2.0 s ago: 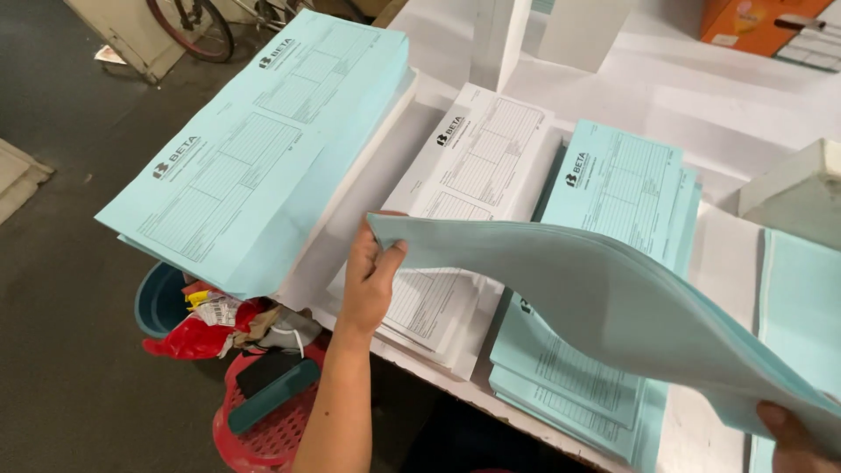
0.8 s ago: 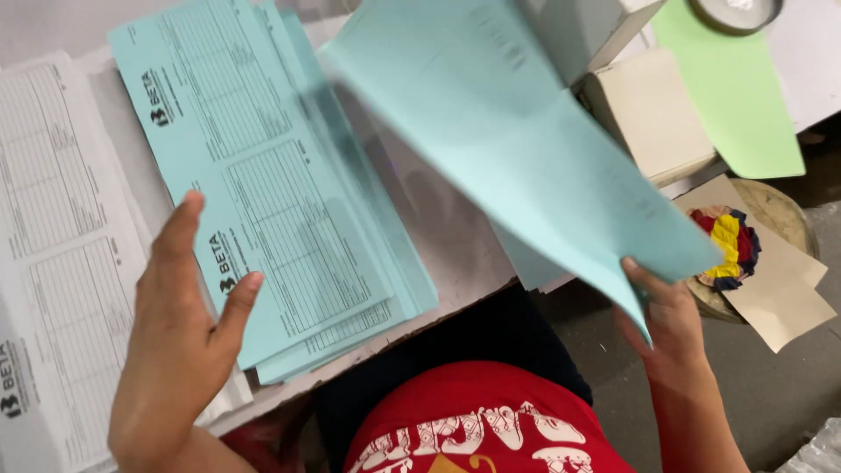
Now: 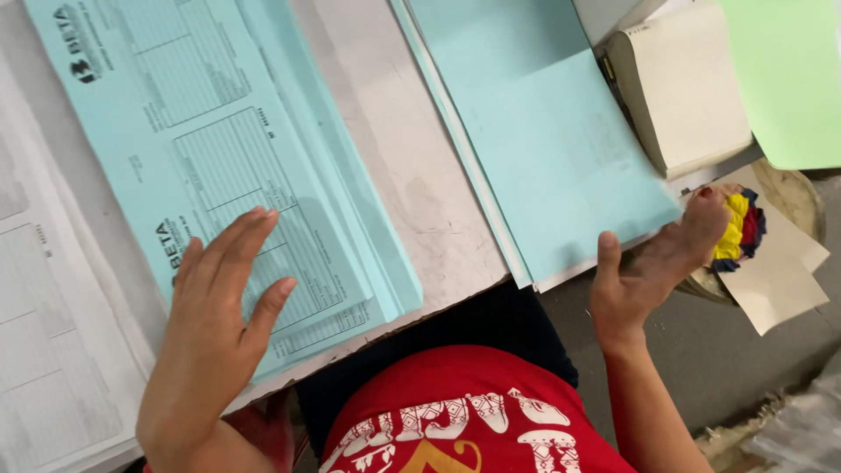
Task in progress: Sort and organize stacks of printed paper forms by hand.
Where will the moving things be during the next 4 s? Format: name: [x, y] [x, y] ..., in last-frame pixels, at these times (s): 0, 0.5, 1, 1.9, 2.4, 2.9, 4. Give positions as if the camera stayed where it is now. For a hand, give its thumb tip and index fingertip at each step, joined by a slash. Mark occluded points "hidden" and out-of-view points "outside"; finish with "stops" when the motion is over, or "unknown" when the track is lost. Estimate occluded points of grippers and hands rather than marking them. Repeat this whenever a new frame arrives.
collated white and blue forms: [33, 250] [33, 250] [33, 250] [33, 250] [33, 250] outside [173, 203]
left hand: [290, 280]/[270, 217] [251, 278]/[233, 235] [59, 375]/[37, 376] [36, 406]/outside outside outside outside/[68, 459]
right hand: [613, 239]/[704, 221] [590, 261]/[570, 222] [404, 373]/[367, 307] [288, 352]/[246, 299] outside/[34, 446] [38, 403]/[85, 374] [345, 368]/[329, 349]

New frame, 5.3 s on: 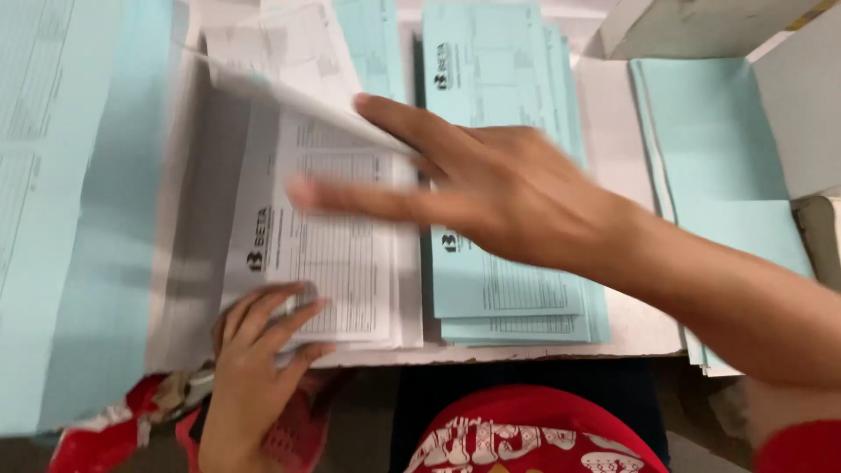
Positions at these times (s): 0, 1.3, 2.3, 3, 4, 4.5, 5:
collated white and blue forms: [328, 105] [537, 95] [372, 91] [498, 153] [381, 151] [413, 26] [486, 148]
left hand: [326, 339]/[315, 303] [313, 325]/[314, 307] [321, 332]/[330, 311] [322, 320]/[312, 310] [326, 313]/[304, 299] [334, 332]/[336, 306] [336, 326]/[333, 311]
right hand: [401, 203]/[334, 204] [607, 114]/[595, 28] [513, 183]/[466, 112] [532, 289]/[536, 277] [365, 306]/[361, 288] [497, 119]/[451, 41] [553, 312]/[559, 304]

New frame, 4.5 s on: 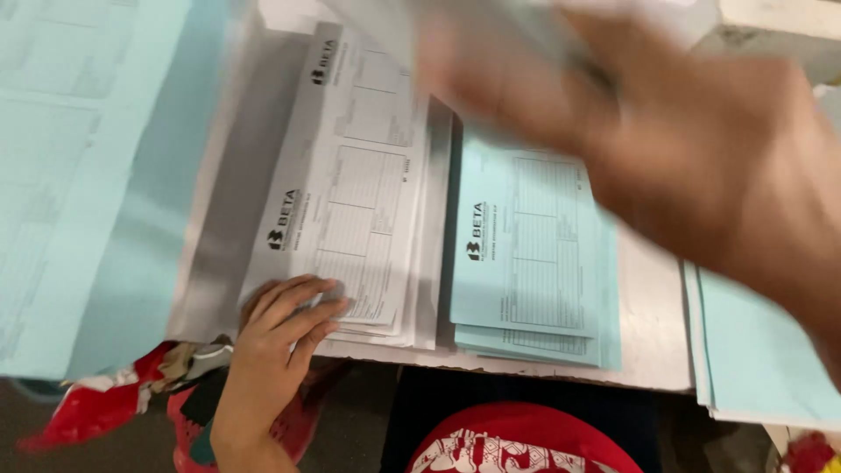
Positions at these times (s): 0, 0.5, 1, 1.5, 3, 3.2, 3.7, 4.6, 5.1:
collated white and blue forms: [460, 33] [508, 161] [503, 163] [522, 143] [527, 184] [537, 163] [528, 171] [390, 42] [356, 161]
left hand: [334, 325]/[340, 299] [337, 319]/[336, 304] [329, 297]/[326, 285] [336, 317]/[332, 307] [337, 326]/[339, 311] [331, 322]/[333, 308] [335, 320]/[334, 307] [337, 315]/[339, 302] [339, 314]/[335, 305]
right hand: [529, 130]/[496, 51] [554, 332]/[560, 325] [541, 311]/[536, 304] [600, 220]/[604, 195] [553, 343]/[552, 324] [544, 336]/[558, 321] [544, 324]/[541, 315] [440, 139]/[423, 100] [401, 313]/[399, 306]

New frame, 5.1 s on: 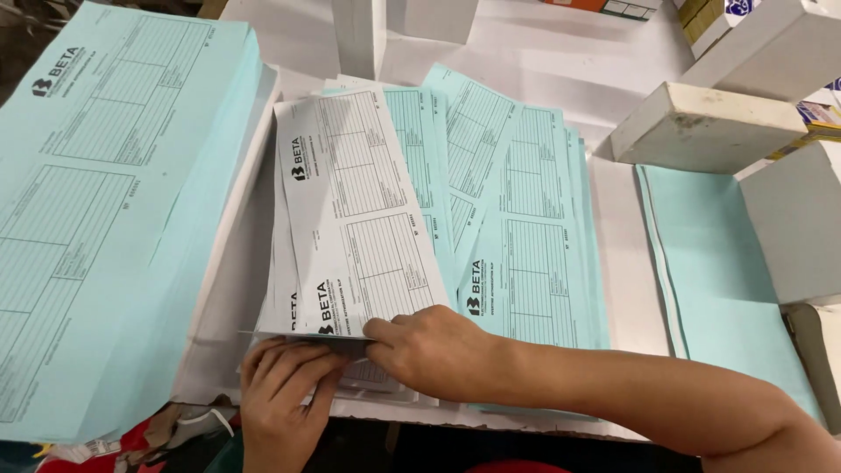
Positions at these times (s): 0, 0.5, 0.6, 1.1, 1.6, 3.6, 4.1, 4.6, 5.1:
collated white and blue forms: [357, 217] [363, 198] [390, 239] [485, 235] [494, 223] [505, 228] [481, 268] [482, 263] [480, 259]
left hand: [338, 365]/[334, 356] [319, 357]/[282, 341] [317, 357]/[284, 340] [306, 356]/[293, 342] [307, 344]/[302, 335] [324, 260]/[312, 219] [310, 351]/[293, 252] [303, 325]/[279, 260] [294, 310]/[283, 254]
right hand: [400, 362]/[398, 356] [428, 278]/[384, 261] [465, 313]/[445, 281] [537, 386]/[532, 365] [528, 379]/[535, 377] [732, 109]/[735, 87] [614, 238]/[616, 223] [627, 236]/[620, 237] [615, 241]/[605, 242]

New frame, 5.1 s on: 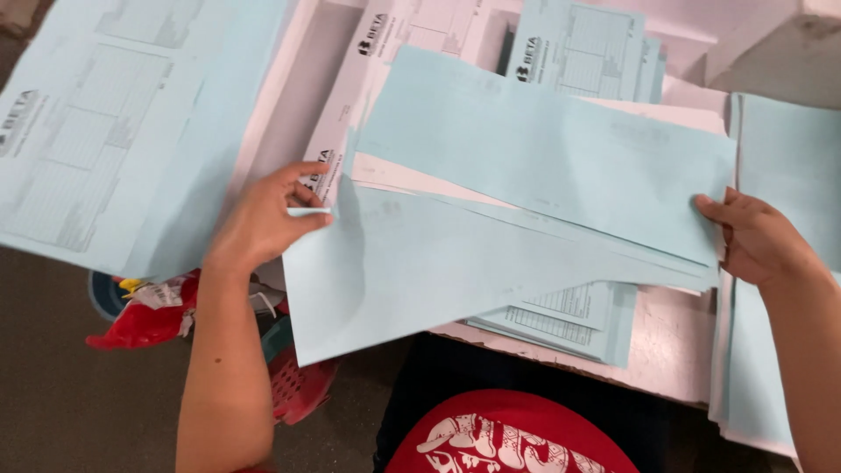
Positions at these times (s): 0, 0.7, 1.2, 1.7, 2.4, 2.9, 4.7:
collated white and blue forms: [526, 197] [539, 189] [542, 198] [543, 199] [565, 214] [562, 209] [637, 131]
left hand: [328, 224]/[323, 171] [333, 178]/[338, 159] [344, 165]/[340, 144] [345, 191]/[345, 127] [630, 62]/[688, 17] [575, 87]/[642, 25] [545, 152]/[616, 119]
right hand: [700, 193]/[689, 196] [708, 198]/[694, 201] [717, 204]/[697, 204] [722, 215]/[709, 217] [720, 210]/[713, 202] [714, 212]/[705, 207] [821, 195]/[812, 167]

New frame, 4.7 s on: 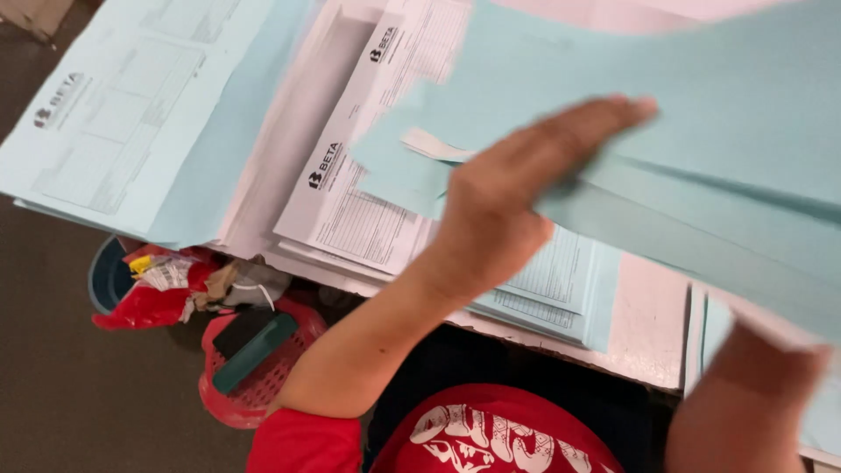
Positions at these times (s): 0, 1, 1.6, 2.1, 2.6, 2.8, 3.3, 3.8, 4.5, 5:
collated white and blue forms: [644, 158] [506, 226] [549, 163] [514, 201] [465, 223] [445, 230] [453, 223] stops
left hand: [567, 169]/[634, 139] [275, 184]/[324, 175] [363, 192]/[303, 134] [344, 219]/[323, 199] [346, 212]/[324, 160] [515, 240]/[528, 217] [554, 261]/[555, 244] [563, 291]/[558, 250] [548, 269]/[544, 260] [561, 287]/[564, 259]
right hand: [809, 223]/[799, 199] [633, 268]/[653, 246] [699, 295]/[780, 245] [682, 287]/[720, 271] [589, 237]/[637, 182] [593, 229]/[668, 165] [621, 294]/[618, 305] [610, 285]/[620, 309] [629, 277]/[623, 301] [629, 267]/[620, 299]

